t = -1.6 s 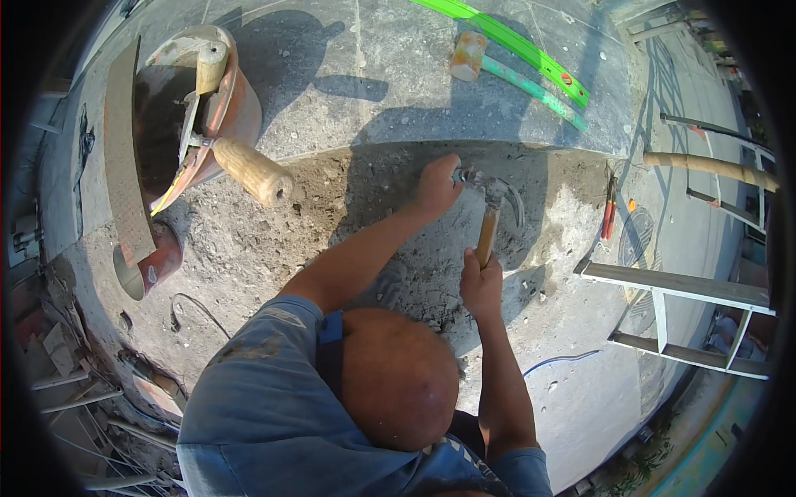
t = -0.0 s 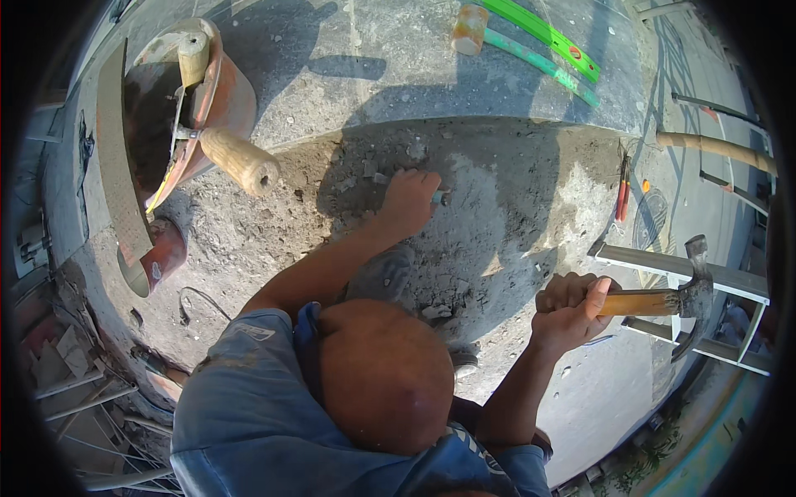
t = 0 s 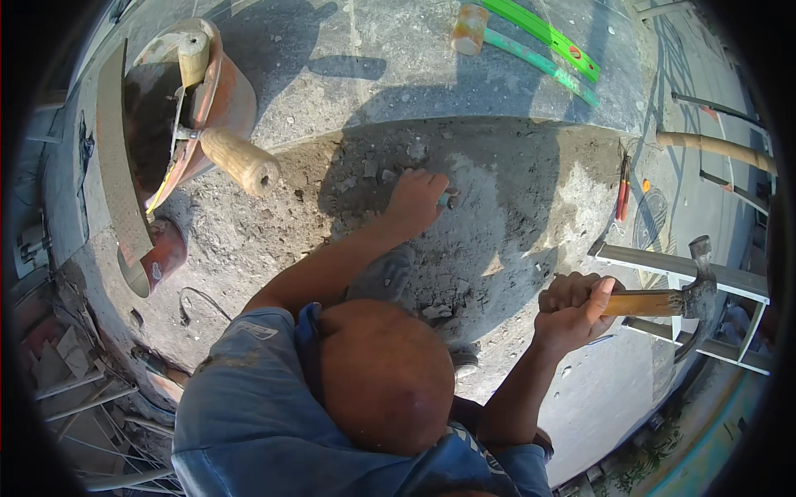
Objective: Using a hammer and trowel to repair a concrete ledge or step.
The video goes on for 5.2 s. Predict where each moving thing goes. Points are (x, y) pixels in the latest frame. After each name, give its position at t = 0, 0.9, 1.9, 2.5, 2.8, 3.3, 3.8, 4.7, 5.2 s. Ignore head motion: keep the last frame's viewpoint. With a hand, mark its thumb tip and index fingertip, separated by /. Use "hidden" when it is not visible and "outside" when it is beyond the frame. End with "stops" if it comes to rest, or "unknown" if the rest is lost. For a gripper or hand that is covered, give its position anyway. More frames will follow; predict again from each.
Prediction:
claw hammer with wooden handle: (662, 302) (648, 308) (669, 317) (546, 266) (613, 249) (609, 258) (459, 222) (451, 229) (426, 234)
metal chisel with teal grip: (444, 199) (444, 179) (431, 168) (438, 170) (419, 161) (424, 174) (423, 171) (429, 177) (393, 161)
left hand: (437, 204)/(441, 189) (441, 180)/(439, 172) (444, 164)/(429, 164) (455, 167)/(439, 166) (435, 157)/(419, 158) (443, 171)/(424, 172) (444, 171)/(425, 172) (443, 177)/(426, 176) (403, 162)/(390, 163)
right hand: (609, 277)/(595, 292) (594, 286)/(573, 301) (631, 279)/(594, 294) (494, 251)/(478, 269) (566, 239)/(539, 263) (566, 253)/(539, 272) (438, 250)/(431, 265) (433, 250)/(430, 270) (412, 259)/(413, 276)

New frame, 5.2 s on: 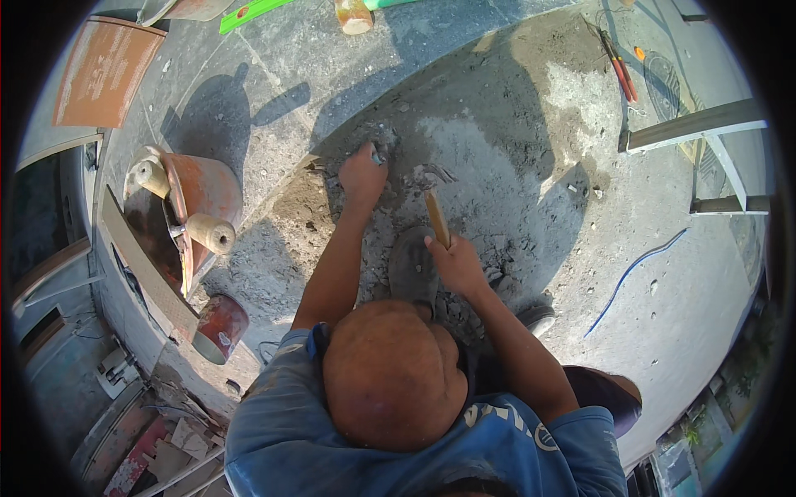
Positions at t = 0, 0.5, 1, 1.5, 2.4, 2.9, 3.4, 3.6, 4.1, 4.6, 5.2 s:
claw hammer with wooden handle: (433, 206) (610, 131) (616, 120) (699, 87) (582, 74) (566, 81) (562, 67) (697, 174) (706, 199) (707, 186) (457, 128)
metal chisel with teal grip: (376, 155) (457, 121) (453, 145) (478, 134) (431, 98) (426, 95) (426, 93) (434, 91) (434, 93) (434, 92) (427, 96)
left hand: (385, 152)/(374, 158) (463, 115)/(453, 110) (458, 148)/(447, 137) (483, 123)/(467, 127) (439, 90)/(424, 93) (436, 87)/(422, 94) (432, 86)/(420, 94) (438, 91)/(426, 92) stops
right hand: (428, 237)/(440, 252) (563, 162)/(557, 181) (569, 156)/(568, 193) (633, 115)/(625, 166) (538, 121)/(539, 164) (524, 129)/(526, 164) (522, 116)/(528, 160) (633, 116)/(608, 164) (660, 129)/(618, 163) (628, 118)/(599, 167) (446, 164)/(462, 181)

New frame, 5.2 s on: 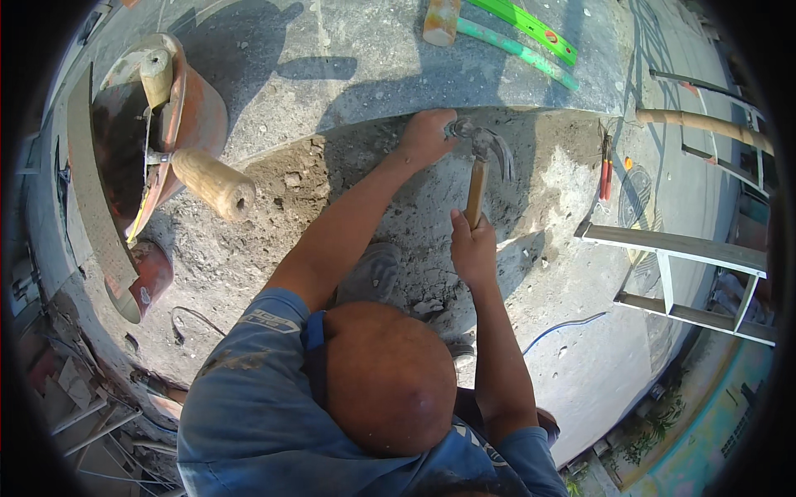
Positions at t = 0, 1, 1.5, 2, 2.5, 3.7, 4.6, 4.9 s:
claw hammer with wooden handle: (479, 178) (479, 184) (556, 216) (561, 220) (611, 238) (686, 355) (722, 306) (506, 204)
metal chisel with teal grip: (450, 129) (448, 129) (424, 164) (422, 194) (446, 181) (476, 149) (468, 145) (469, 149)
left hand: (465, 130)/(449, 129) (461, 125)/(446, 122) (423, 164)/(422, 155) (424, 196)/(419, 186) (447, 178)/(446, 171) (471, 158)/(471, 143) (469, 150)/(463, 142) (469, 152)/(463, 143)
right hand: (456, 205)/(461, 224) (457, 214)/(461, 233) (520, 230)/(515, 246) (526, 233)/(520, 249) (565, 249)/(557, 269) (679, 309)/(636, 309) (702, 263)/(662, 290) (486, 234)/(484, 251)

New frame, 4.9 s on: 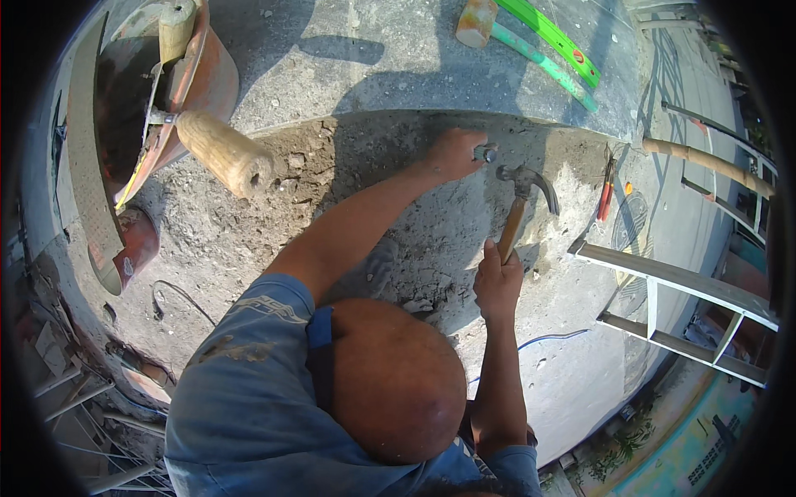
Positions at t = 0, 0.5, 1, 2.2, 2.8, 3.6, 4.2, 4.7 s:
claw hammer with wooden handle: (515, 214) (503, 217) (645, 256) (728, 359) (663, 336) (643, 254) (690, 360) (674, 362)
metal chisel with teal grip: (481, 153) (481, 151) (500, 179) (501, 158) (503, 156) (488, 151) stops
left hand: (481, 156)/(477, 147) (480, 158)/(478, 146) (491, 183)/(496, 170) (494, 167)/(499, 151) (496, 163)/(495, 150) (495, 152)/(481, 147) stops
right hand: (491, 241)/(486, 258) (477, 244)/(474, 257) (605, 254)/(586, 282) (718, 316)/(680, 328) (640, 286)/(604, 301) (597, 251)/(575, 274) (650, 287)/(618, 302) (637, 288)/(603, 302)

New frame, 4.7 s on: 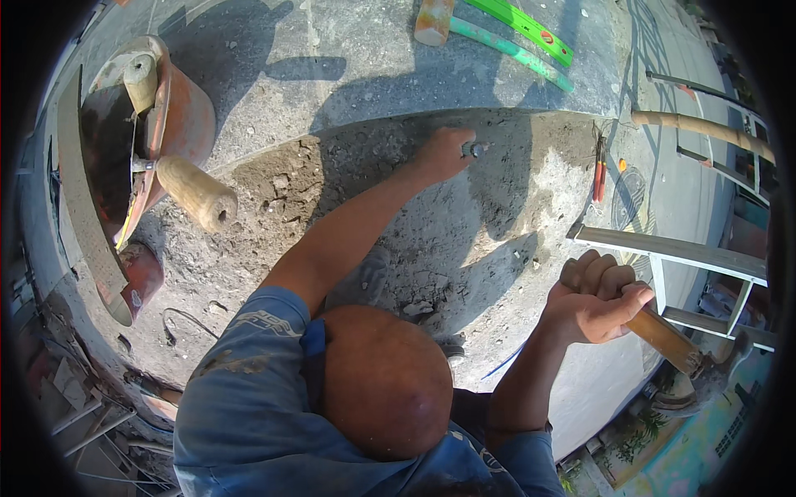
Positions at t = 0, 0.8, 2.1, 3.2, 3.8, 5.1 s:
claw hammer with wooden handle: (672, 345) (671, 257) (534, 219) (598, 230) (521, 193) (501, 198)
metal chisel with teal grip: (470, 149) (465, 146) (479, 151) (483, 137) (476, 143) (465, 139)
left hand: (477, 151)/(464, 145) (466, 159)/(465, 139) (472, 165)/(470, 149) (478, 147)/(479, 129) (474, 149)/(475, 132) (473, 142)/(462, 134)
right hand: (625, 271)/(591, 288) (585, 232)/(566, 260) (495, 239)/(494, 256) (559, 224)/(541, 243) (500, 218)/(499, 234) (482, 217)/(481, 229)

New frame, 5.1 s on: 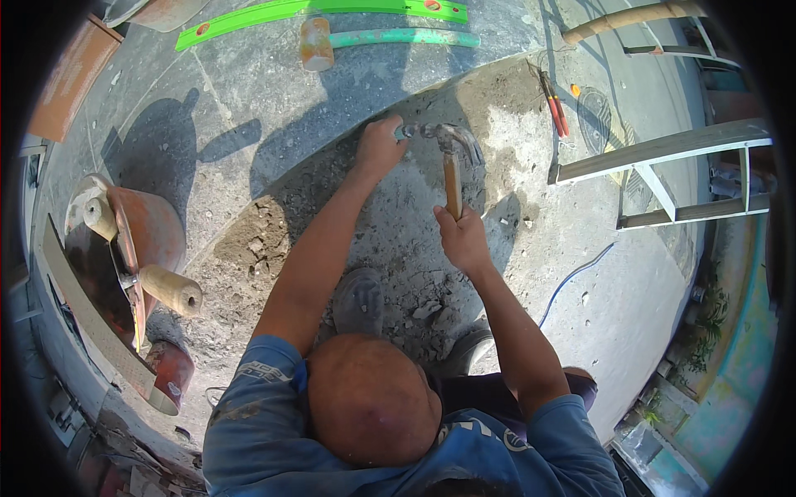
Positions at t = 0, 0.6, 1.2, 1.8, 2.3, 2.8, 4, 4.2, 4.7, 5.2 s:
claw hammer with wooden handle: (451, 174) (582, 130) (587, 169) (484, 154) (610, 136) (506, 136) (524, 176) (527, 182) (468, 206) (422, 255)
metal chisel with teal grip: (400, 132) (397, 126) (405, 125) (411, 116) (425, 129) (413, 118) (382, 177) (319, 246) (337, 236) (281, 301)
left hand: (409, 131)/(395, 128) (406, 130)/(395, 123) (416, 126)/(400, 127) (413, 126)/(404, 119) (422, 137)/(417, 123) (416, 128)/(407, 117) (390, 180)/(387, 174) (333, 239)/(328, 237) (349, 240)/(343, 232) (292, 303)/(273, 296)
right hand: (440, 200)/(446, 211) (514, 155)/(509, 180) (526, 158)/(516, 187) (463, 195)/(473, 211) (575, 159)/(562, 170) (495, 164)/(489, 182) (504, 202)/(502, 223) (507, 210)/(505, 231) (460, 221)/(457, 237) (413, 240)/(428, 230)

